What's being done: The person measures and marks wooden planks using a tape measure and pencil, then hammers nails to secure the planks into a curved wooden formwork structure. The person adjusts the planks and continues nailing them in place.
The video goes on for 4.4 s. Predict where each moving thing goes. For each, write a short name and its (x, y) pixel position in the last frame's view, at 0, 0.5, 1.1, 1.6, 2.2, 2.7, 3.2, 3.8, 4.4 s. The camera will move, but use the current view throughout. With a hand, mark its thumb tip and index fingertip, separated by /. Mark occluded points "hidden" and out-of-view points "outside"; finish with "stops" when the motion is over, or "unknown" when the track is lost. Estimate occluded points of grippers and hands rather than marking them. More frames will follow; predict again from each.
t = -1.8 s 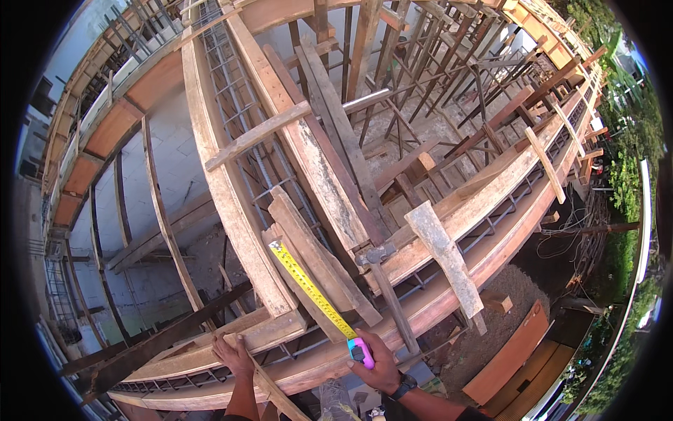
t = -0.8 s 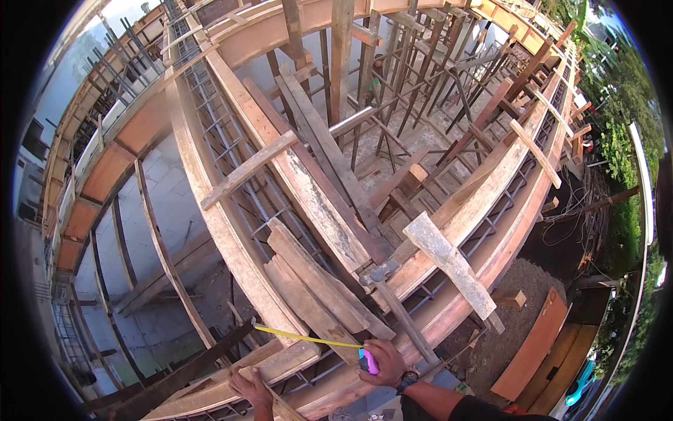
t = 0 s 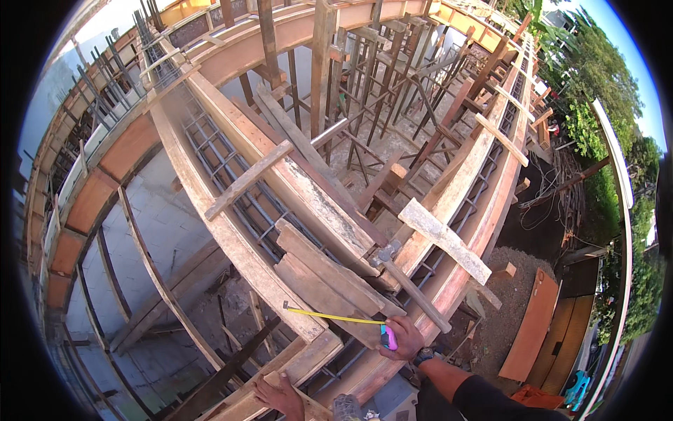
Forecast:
pink and teal tape measure: (388, 337) (390, 336) (392, 335) (392, 335) (388, 331) (389, 325) (385, 321) (383, 330) (379, 338)
left hand: (283, 377)/(261, 378) (302, 389)/(282, 390) (316, 396)/(303, 397) (322, 401)/(315, 401) (342, 403)/(339, 403) (362, 419)/outside (360, 416)/(358, 418) (354, 419)/(353, 419) outside
right hand: (378, 348)/(387, 321) (380, 347)/(389, 320) (382, 346)/(391, 319) (382, 347)/(391, 319) (379, 342)/(387, 316) (381, 335)/(387, 308) (379, 331)/(384, 306) (376, 340)/(381, 312) (373, 348)/(377, 318)

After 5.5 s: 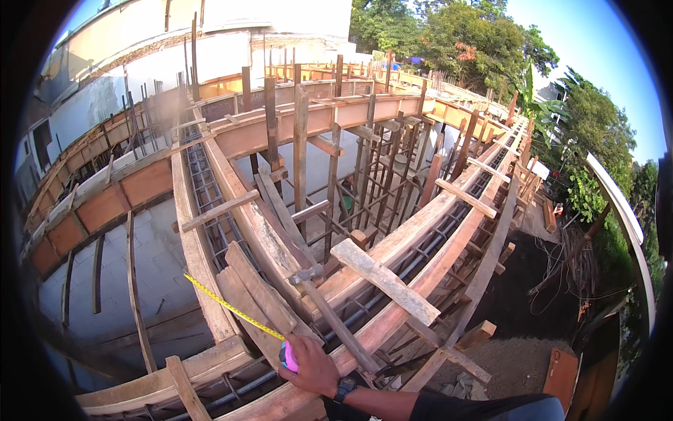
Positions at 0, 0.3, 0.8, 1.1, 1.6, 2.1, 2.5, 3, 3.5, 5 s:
pink and teal tape measure: (288, 356) (298, 352) (303, 348) (317, 353) (321, 358) (308, 358) outside outside outside outside
left hand: outside outside outside outside outside outside outside (177, 366)/(193, 370) (182, 371)/(200, 389) outside
right hand: (281, 366)/(290, 332) (291, 364)/(295, 332) (297, 360)/(297, 327) (309, 365)/(314, 331) (313, 372)/(320, 338) (298, 372)/(304, 339) (251, 417)/(259, 407) outside/(232, 416) outside outside

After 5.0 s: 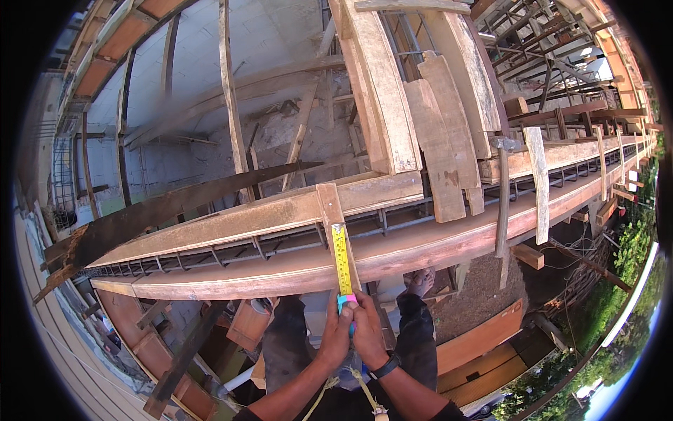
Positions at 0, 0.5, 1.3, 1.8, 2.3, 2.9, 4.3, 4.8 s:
pink and teal tape measure: (347, 308) (324, 297) (335, 301) (333, 297) (338, 297) stops
left hand: (350, 306)/(343, 286) (326, 287)/(327, 286) (337, 293)/(335, 290) (337, 289)/(327, 285) (345, 290)/(332, 287) (347, 289)/(336, 290) (349, 293)/(334, 284) (349, 294)/(335, 278)
right hand: (353, 305)/(349, 292) (342, 284)/(352, 273) (388, 284)/(394, 277) (355, 303)/(366, 292) (352, 258)/(353, 250) (325, 210)/(319, 206) (319, 225)/(324, 222) (319, 227)/(318, 222)

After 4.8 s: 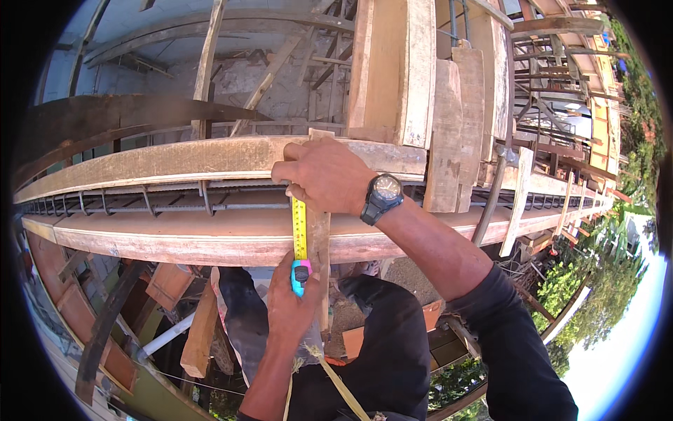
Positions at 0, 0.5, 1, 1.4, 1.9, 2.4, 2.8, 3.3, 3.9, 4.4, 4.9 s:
right hand: (297, 185)/(298, 178) (378, 354)/(380, 353) (335, 366)/(341, 355) (325, 363)/(328, 358) (326, 362)/(325, 357) (332, 376)/(333, 370) (335, 378)/(336, 375) (337, 375)/(336, 372) (340, 377)/(339, 373) (342, 373)/(339, 368) (350, 375)/(339, 368)

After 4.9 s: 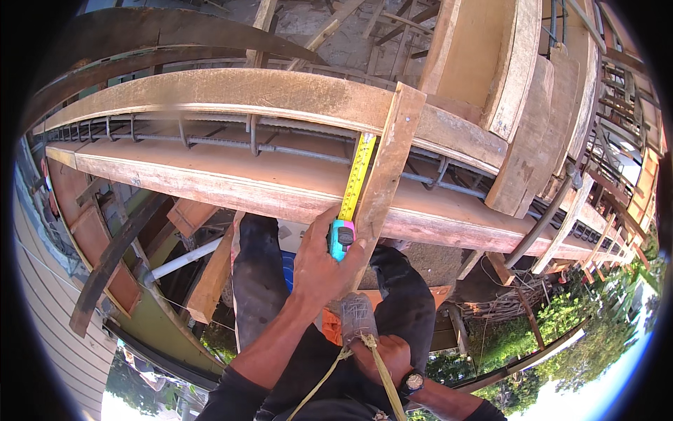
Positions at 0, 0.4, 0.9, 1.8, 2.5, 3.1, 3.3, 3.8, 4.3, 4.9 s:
small steel nail: hidden hidden hidden hidden (405, 332) (401, 215) (389, 207) (348, 178) (349, 188) (352, 187)
right hand: (360, 354)/(353, 344) (365, 355)/(355, 345) (345, 340)/(346, 326) (343, 333)/(350, 317) (415, 335)/(417, 328) (409, 219)/(401, 210) (405, 208)/(386, 197) (357, 184)/(346, 173) (357, 185)/(350, 180) (359, 185)/(351, 180)

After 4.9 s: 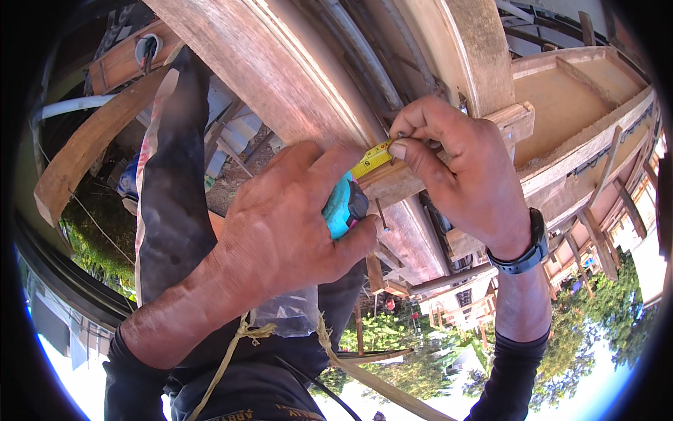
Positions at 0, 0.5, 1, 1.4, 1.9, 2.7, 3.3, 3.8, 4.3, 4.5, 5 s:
small steel nail: (397, 142) (400, 140) (403, 142) (431, 170) (416, 188) (401, 180) (399, 180) (399, 182) (409, 196) (403, 196) (399, 185)
right hand: (406, 147)/(410, 134) (408, 148)/(412, 135) (411, 147)/(411, 135) (432, 177)/(445, 161) (419, 202)/(426, 190) (398, 191)/(412, 183) (394, 190)/(408, 184) (391, 196)/(407, 188) (405, 204)/(416, 199) (403, 203)/(415, 199) (391, 195)/(407, 188)

